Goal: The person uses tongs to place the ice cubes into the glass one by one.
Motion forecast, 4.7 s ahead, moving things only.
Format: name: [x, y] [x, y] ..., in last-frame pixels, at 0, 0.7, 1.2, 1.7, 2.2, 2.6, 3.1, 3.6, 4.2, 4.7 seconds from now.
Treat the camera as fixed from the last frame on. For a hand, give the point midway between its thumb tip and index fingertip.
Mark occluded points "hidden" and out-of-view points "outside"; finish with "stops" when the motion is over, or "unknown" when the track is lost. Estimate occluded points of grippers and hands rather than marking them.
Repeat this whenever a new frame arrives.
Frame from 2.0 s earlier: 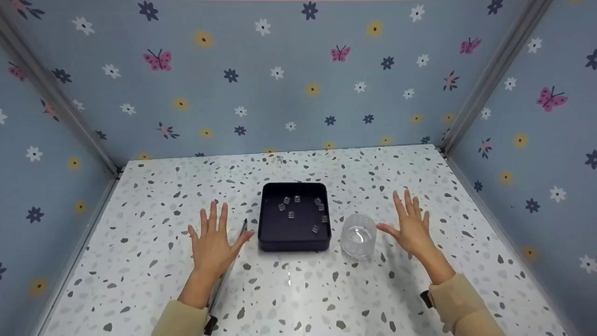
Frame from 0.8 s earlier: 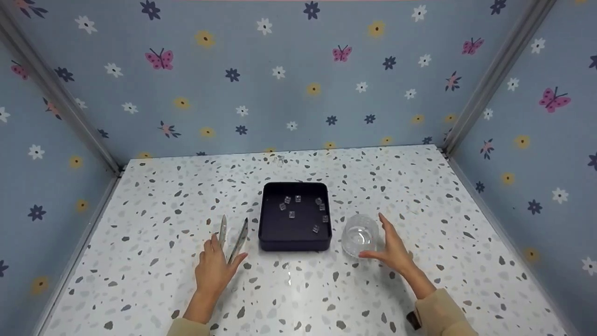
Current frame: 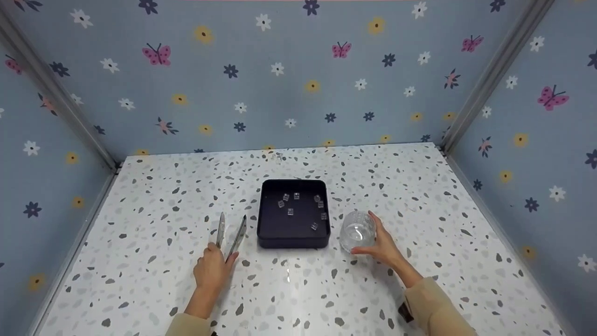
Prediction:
metal tongs: [221, 256] [221, 256] [215, 252] [218, 246] [233, 241] [245, 238] [256, 235] [265, 234] [278, 236] [284, 234]
clear drinking glass: [357, 233] [357, 234] [357, 236] [356, 243] [354, 248] [352, 252] [346, 257] [341, 259] stops
left hand: [220, 249] [219, 249] [216, 239] [221, 233] [238, 227] [250, 224] [261, 222] [272, 221] [284, 223] [287, 225]
right hand: [354, 226] [352, 227] [352, 230] [351, 236] [347, 242] [345, 245] [339, 250] [334, 251] stops

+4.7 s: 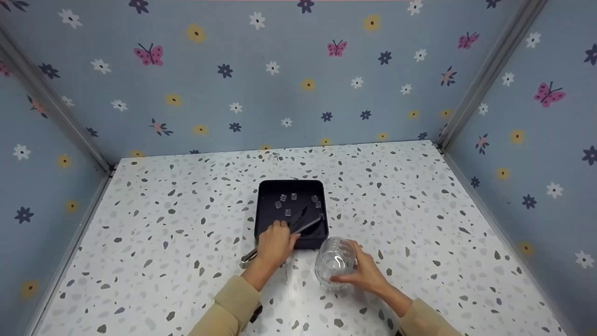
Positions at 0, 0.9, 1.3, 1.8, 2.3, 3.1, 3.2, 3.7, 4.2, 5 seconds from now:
metal tongs: [282, 236] [287, 234] [288, 234] [286, 236] [282, 236] [282, 241] [283, 242] [290, 248] [294, 253] [293, 254]
left hand: [285, 226] [290, 228] [291, 229] [290, 229] [286, 226] [288, 230] [290, 232] [296, 239] [301, 246] [298, 244]

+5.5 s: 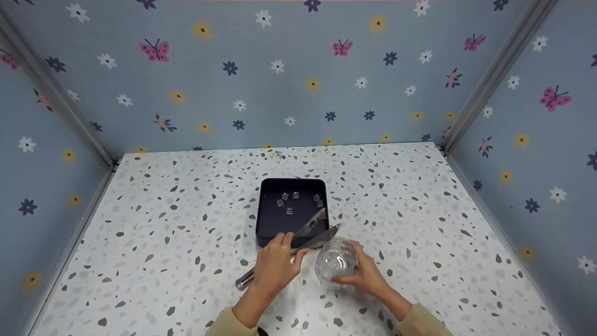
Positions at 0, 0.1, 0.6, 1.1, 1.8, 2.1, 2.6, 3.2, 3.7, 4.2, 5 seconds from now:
metal tongs: [286, 249] [284, 248] [276, 243] [267, 238] [265, 230] stops
left hand: [293, 238] [291, 237] [281, 231] [272, 225] [270, 219] stops

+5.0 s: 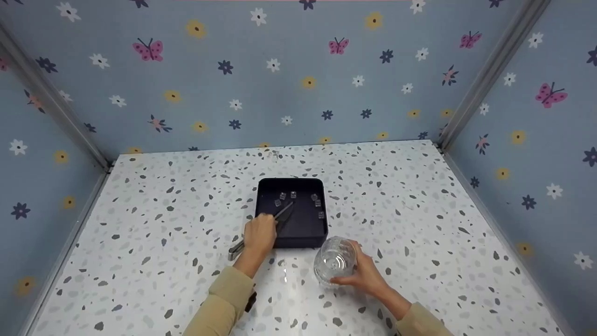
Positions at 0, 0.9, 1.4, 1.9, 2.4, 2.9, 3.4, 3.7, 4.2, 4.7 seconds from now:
metal tongs: [263, 228] [266, 229] [269, 228] [270, 228] [269, 229] [267, 229] [267, 227] [269, 226] [276, 227] [283, 233]
left hand: [268, 218] [270, 218] [273, 217] [274, 218] [274, 218] [272, 218] [271, 215] [274, 216] [281, 217] [288, 224]

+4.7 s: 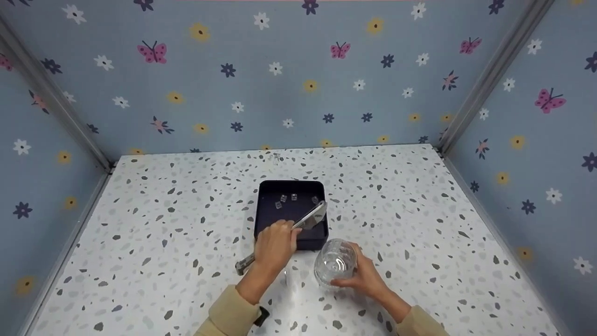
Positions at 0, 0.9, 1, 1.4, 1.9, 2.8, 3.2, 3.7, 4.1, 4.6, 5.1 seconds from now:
metal tongs: [284, 235] [298, 255] [299, 256] [301, 260] [300, 259] [280, 247] [270, 242] [258, 236] [256, 230] [257, 225] [258, 224]
left hand: [289, 226] [306, 247] [307, 250] [308, 255] [309, 250] [289, 236] [277, 228] [263, 221] [261, 218] [260, 213] [260, 211]

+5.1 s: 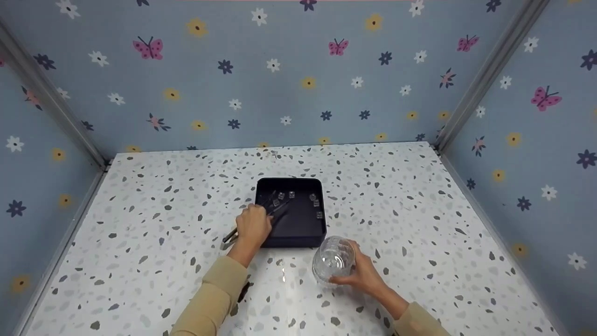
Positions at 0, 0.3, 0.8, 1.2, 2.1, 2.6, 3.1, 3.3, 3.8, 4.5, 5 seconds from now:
metal tongs: [256, 221] [255, 221] [255, 221] [257, 222] [256, 222] [256, 222] [262, 223] [265, 226] [275, 233] [285, 248] [290, 256]
left hand: [258, 208] [259, 209] [259, 209] [261, 210] [259, 211] [260, 212] [267, 214] [271, 217] [281, 224] [292, 238] [297, 247]

